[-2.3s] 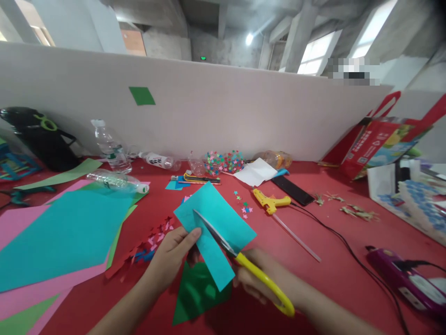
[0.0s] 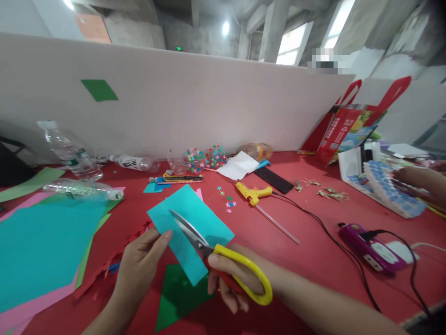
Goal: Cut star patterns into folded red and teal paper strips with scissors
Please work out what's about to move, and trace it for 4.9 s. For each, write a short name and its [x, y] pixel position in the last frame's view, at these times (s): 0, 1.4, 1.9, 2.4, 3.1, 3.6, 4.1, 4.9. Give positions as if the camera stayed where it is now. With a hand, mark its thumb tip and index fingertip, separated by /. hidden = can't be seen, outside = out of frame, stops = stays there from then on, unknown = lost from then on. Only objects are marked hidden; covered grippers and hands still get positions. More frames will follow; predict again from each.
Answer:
yellow-handled scissors: [217, 253] [222, 256] [235, 226] [239, 216] [239, 217] [242, 215] [232, 224] [228, 245]
teal paper sheet: [191, 227] [209, 230] [193, 260] [173, 194] [181, 201] [176, 200] stops
teal paper strip: hidden [198, 257] [176, 275] [163, 200] [179, 230] [196, 261] [182, 242] [169, 236]
left hand: [173, 232]/[176, 225] [192, 236]/[195, 234] [188, 249]/[195, 242] [165, 194]/[163, 193] [168, 204]/[167, 198] [217, 245]/[225, 239] [194, 218]/[193, 228] [181, 219]/[180, 228]
right hand: [208, 255]/[213, 295] [208, 252]/[217, 295] [225, 223]/[224, 246] [229, 216]/[227, 231] [227, 219]/[229, 233] [225, 227]/[233, 242] [220, 238]/[231, 243] [214, 261]/[234, 262]

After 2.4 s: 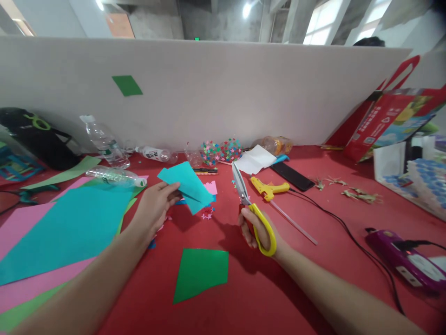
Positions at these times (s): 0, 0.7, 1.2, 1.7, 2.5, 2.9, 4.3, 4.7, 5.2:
yellow-handled scissors: [252, 209] [252, 210] [255, 209] [245, 216] [240, 236] [241, 240] stops
teal paper sheet: [188, 183] [196, 190] [191, 189] stops
teal paper strip: [180, 189] [194, 217] [209, 247] [196, 228] [185, 222] [187, 224] [178, 228] stops
left hand: [181, 183]/[179, 182] [184, 192]/[183, 187] [229, 234]/[237, 229] [208, 208]/[207, 216] [196, 207]/[195, 216] [197, 208]/[197, 219] [194, 210]/[192, 223] stops
right hand: [241, 208]/[239, 223] [240, 211]/[241, 225] [237, 219]/[245, 233] [232, 228]/[242, 234] [226, 249]/[245, 252] [228, 247]/[240, 259] [223, 245]/[241, 259] stops

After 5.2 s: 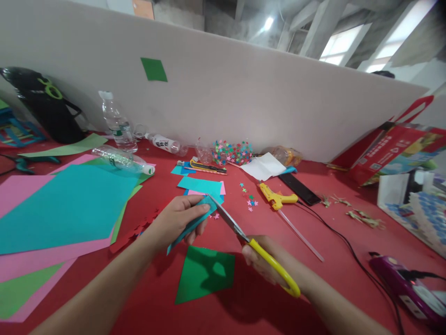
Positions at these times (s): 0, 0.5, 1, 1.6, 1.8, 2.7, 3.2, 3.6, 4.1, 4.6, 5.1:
teal paper strip: [194, 221] [198, 230] [188, 235] [201, 240] [211, 236] [205, 236] [198, 233] [211, 227] [179, 222] [166, 212] [165, 196]
left hand: [211, 205]/[208, 217] [211, 203]/[209, 210] [209, 205]/[200, 215] [212, 205]/[207, 214] [213, 206]/[210, 215] [212, 204]/[207, 216] [211, 204]/[205, 212] [224, 219]/[221, 215] [209, 206]/[218, 216] [206, 197]/[207, 213] [208, 197]/[209, 211]
right hand: [242, 247]/[253, 262] [245, 245]/[249, 264] [247, 249]/[251, 266] [240, 245]/[247, 268] [238, 245]/[243, 268] [236, 244]/[248, 263] [237, 244]/[251, 262] [244, 237]/[248, 265] [231, 249]/[244, 265] [236, 245]/[244, 264] [236, 245]/[246, 262]

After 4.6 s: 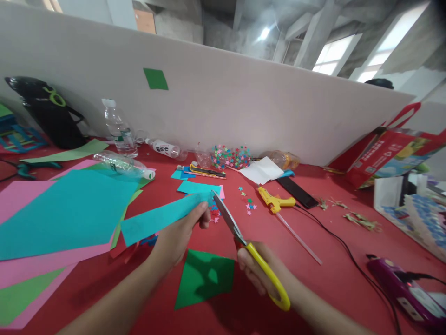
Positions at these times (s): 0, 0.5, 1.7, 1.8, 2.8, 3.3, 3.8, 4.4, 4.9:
teal paper strip: [167, 216] [167, 200] [176, 179] [177, 178] [178, 179] [177, 182] [172, 188] stops
left hand: [206, 201]/[207, 216] [208, 201]/[209, 215] [205, 201]/[200, 214] [205, 201]/[200, 214] [205, 201]/[199, 213] [199, 199]/[196, 210] [202, 202]/[194, 218] stops
right hand: [236, 248]/[243, 267] [236, 248]/[246, 266] [236, 250]/[246, 270] [236, 251]/[247, 270] [233, 252]/[248, 267] [237, 249]/[249, 269] [239, 254]/[252, 273] stops

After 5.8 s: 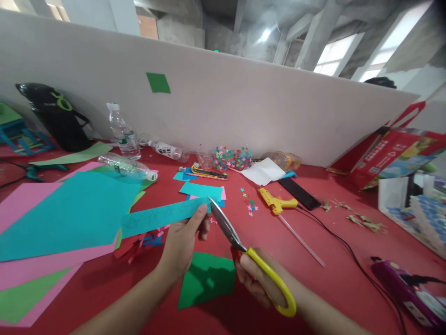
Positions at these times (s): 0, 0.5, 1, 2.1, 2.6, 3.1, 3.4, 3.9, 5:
yellow-handled scissors: [250, 253] [249, 253] [244, 256] [236, 233] [245, 248] [245, 257] [244, 254] [246, 257] [247, 251]
teal paper strip: [166, 217] [166, 217] [168, 224] [165, 215] [164, 219] [163, 224] [162, 227] [163, 228] [183, 182]
left hand: [205, 205]/[207, 226] [206, 207]/[206, 227] [208, 208]/[211, 225] [202, 202]/[203, 209] [204, 209]/[207, 223] [203, 211]/[208, 221] [206, 211]/[207, 226] [205, 211]/[207, 226] [204, 205]/[203, 209]
right hand: [239, 254]/[244, 280] [234, 253]/[242, 281] [234, 255]/[236, 281] [226, 236]/[236, 259] [231, 252]/[240, 275] [231, 255]/[238, 284] [230, 259]/[236, 285] [235, 259]/[239, 283] [232, 251]/[243, 272]

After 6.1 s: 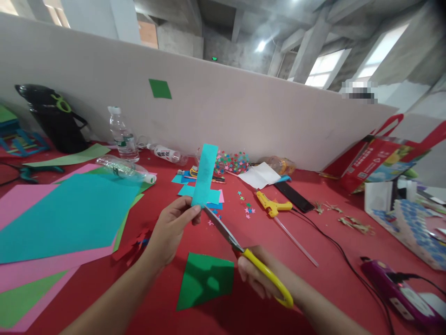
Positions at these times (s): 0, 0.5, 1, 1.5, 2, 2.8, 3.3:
teal paper strip: [205, 176] [206, 177] [207, 178] [207, 178] [206, 180] [197, 179] [187, 182]
right hand: [233, 259]/[244, 278] [233, 256]/[244, 277] [232, 256]/[245, 278] [232, 255]/[244, 277] [233, 255]/[245, 275] [232, 256]/[244, 283] [226, 257]/[229, 292]

